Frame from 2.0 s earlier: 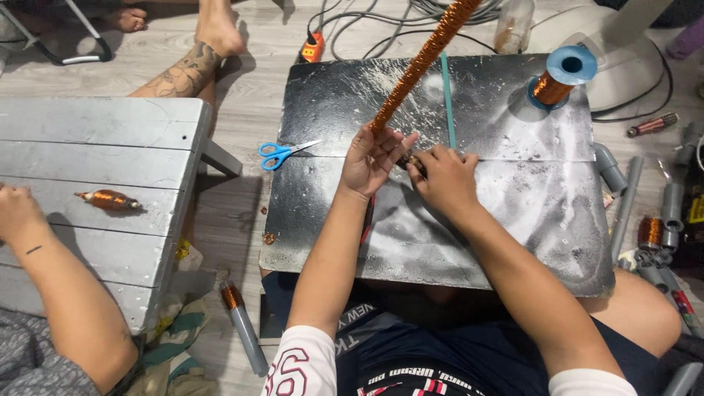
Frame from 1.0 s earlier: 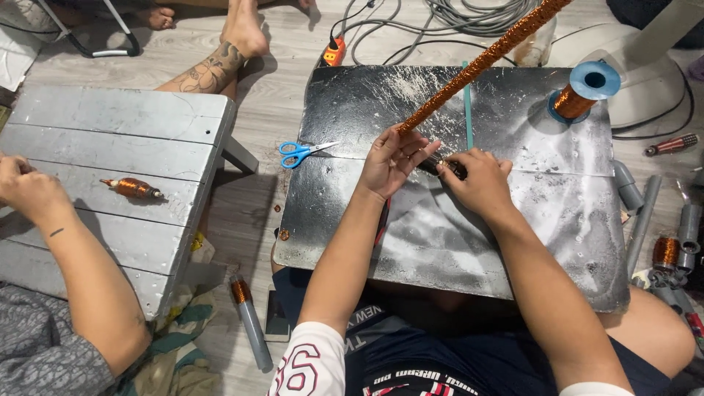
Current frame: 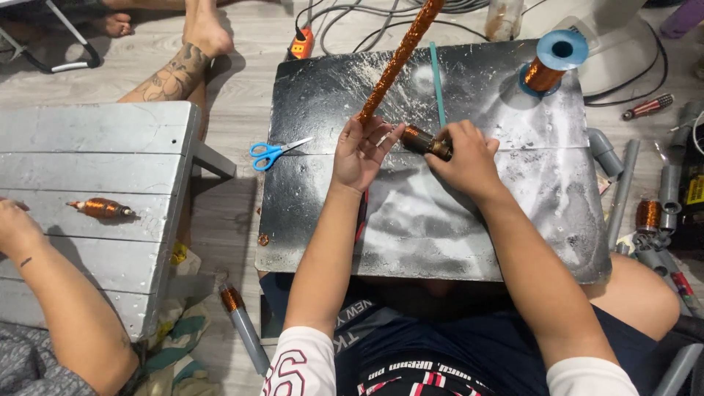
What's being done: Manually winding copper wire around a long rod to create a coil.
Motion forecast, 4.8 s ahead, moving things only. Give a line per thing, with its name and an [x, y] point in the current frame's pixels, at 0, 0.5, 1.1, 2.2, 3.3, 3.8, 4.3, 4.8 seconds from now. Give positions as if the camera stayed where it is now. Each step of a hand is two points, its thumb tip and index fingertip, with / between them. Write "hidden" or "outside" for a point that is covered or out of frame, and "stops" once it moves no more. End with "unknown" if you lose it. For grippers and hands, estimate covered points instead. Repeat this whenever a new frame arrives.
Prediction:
long rod wrapped in copper wire: [397, 63] [390, 64] [401, 57] [376, 68] [383, 57] [413, 74] [435, 89] [437, 97]
small dark copper-wound bobbin: [424, 142] [416, 153] [407, 158] [417, 150] [404, 159] [408, 158] [411, 163] [411, 163]
left hand: [351, 121]/[363, 112] [349, 123]/[360, 114] [351, 123]/[360, 113] [344, 122]/[355, 111] [345, 122]/[357, 113] [364, 121]/[375, 118] [389, 123]/[396, 115] [392, 131]/[398, 119]
right hand: [429, 156]/[439, 138] [425, 164]/[429, 148] [420, 166]/[425, 154] [426, 155]/[431, 148] [421, 167]/[423, 151] [409, 163]/[423, 118] [428, 138]/[420, 145] [425, 141]/[414, 133]

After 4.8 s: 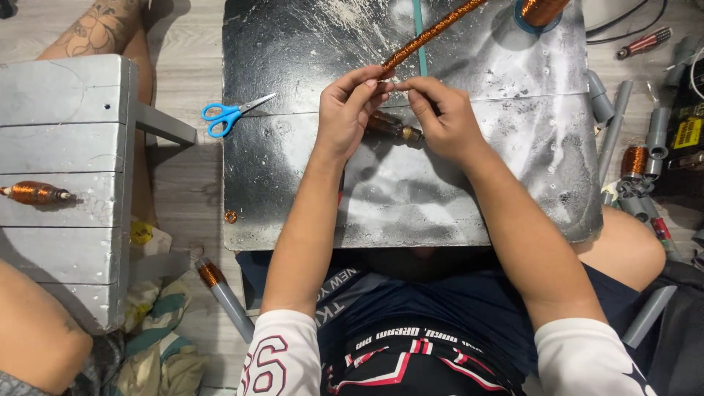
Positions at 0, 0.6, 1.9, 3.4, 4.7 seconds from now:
long rod wrapped in copper wire: [424, 38] [399, 53] [390, 50] [394, 62] [332, 12]
small dark copper-wound bobbin: [391, 128] [391, 128] [391, 128] [391, 128] [368, 150]
left hand: [371, 84]/[378, 68] [390, 107]/[396, 68] [387, 101]/[372, 85] [380, 88]/[392, 90] [358, 94]/[353, 69]
right hand: [410, 95]/[397, 86] [410, 94]/[399, 82] [395, 108]/[401, 114] [400, 99]/[397, 100] [369, 167]/[396, 151]

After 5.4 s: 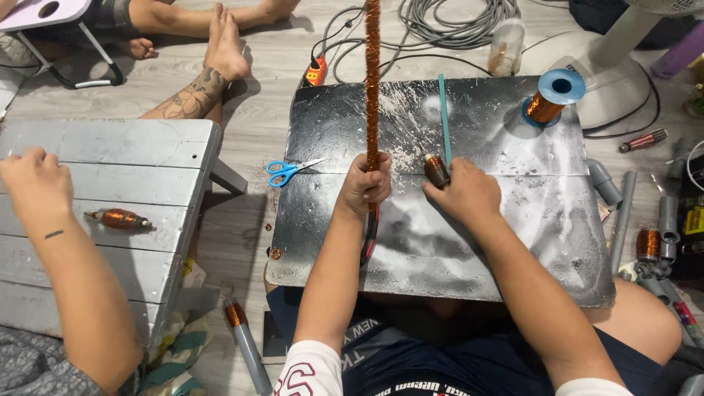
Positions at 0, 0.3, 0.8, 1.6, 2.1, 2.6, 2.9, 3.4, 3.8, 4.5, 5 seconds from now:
long rod wrapped in copper wire: [373, 99] [378, 95] [398, 105] [406, 114] [433, 120] [441, 129] [444, 141] [443, 164] [440, 168] [431, 167] [410, 147]
left hand: [382, 174]/[385, 155] [385, 165]/[387, 149] [401, 157]/[401, 139] [398, 148]/[402, 140] [403, 152]/[410, 149] [422, 175]/[415, 162] [424, 172]/[423, 160] [425, 180]/[429, 165] [420, 167]/[432, 166] [427, 178]/[429, 180] [419, 175]/[420, 151]
right hand: [425, 184]/[452, 180] [427, 187]/[455, 192] [412, 185]/[428, 172] [430, 176]/[438, 181] [433, 173]/[437, 173] [427, 175]/[428, 175] [428, 175]/[431, 175] [427, 178]/[429, 170] stops

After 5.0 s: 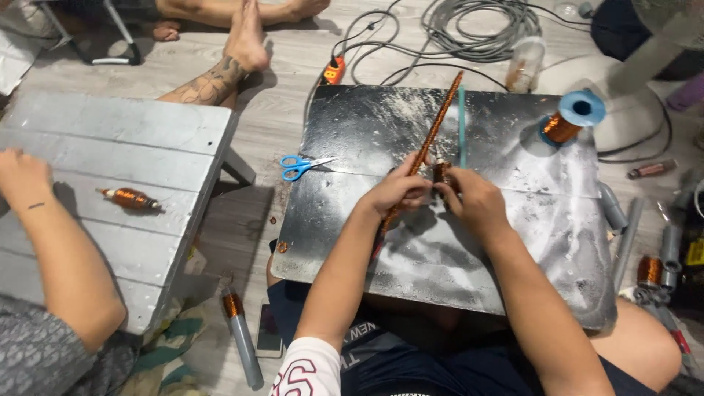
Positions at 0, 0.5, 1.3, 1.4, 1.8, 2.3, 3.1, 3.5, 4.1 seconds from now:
long rod wrapped in copper wire: [424, 152] [426, 150] [431, 171] [430, 171] [429, 171] [429, 173] [425, 175] stops
small dark copper-wound bobbin: [442, 178] [443, 183] [433, 199] stops
left hand: [431, 180]/[433, 156] [429, 169]/[427, 150] [428, 171]/[429, 166] [425, 165]/[431, 168] [431, 172]/[430, 168] [426, 166]/[432, 165] [429, 172]/[427, 170] stops
right hand: [436, 185]/[444, 173] [440, 188]/[461, 204] [434, 185]/[440, 190] stops

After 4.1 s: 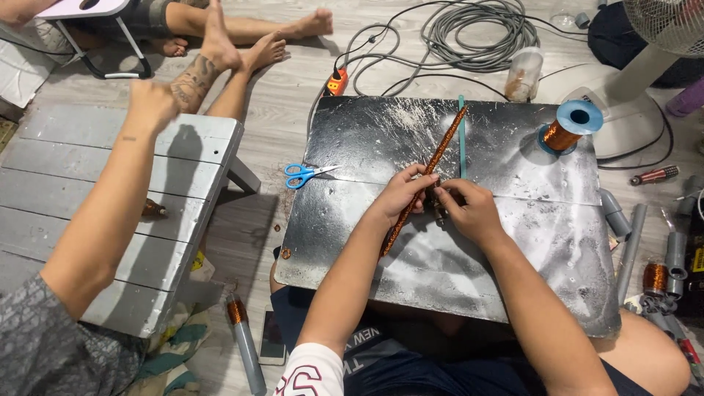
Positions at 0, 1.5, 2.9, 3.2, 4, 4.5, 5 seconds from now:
left hand: [434, 175]/[430, 175] [431, 169]/[429, 173] [432, 171]/[425, 171] [432, 171]/[425, 170] [422, 158]/[433, 163] [425, 163]/[430, 164] [426, 166]/[428, 165]

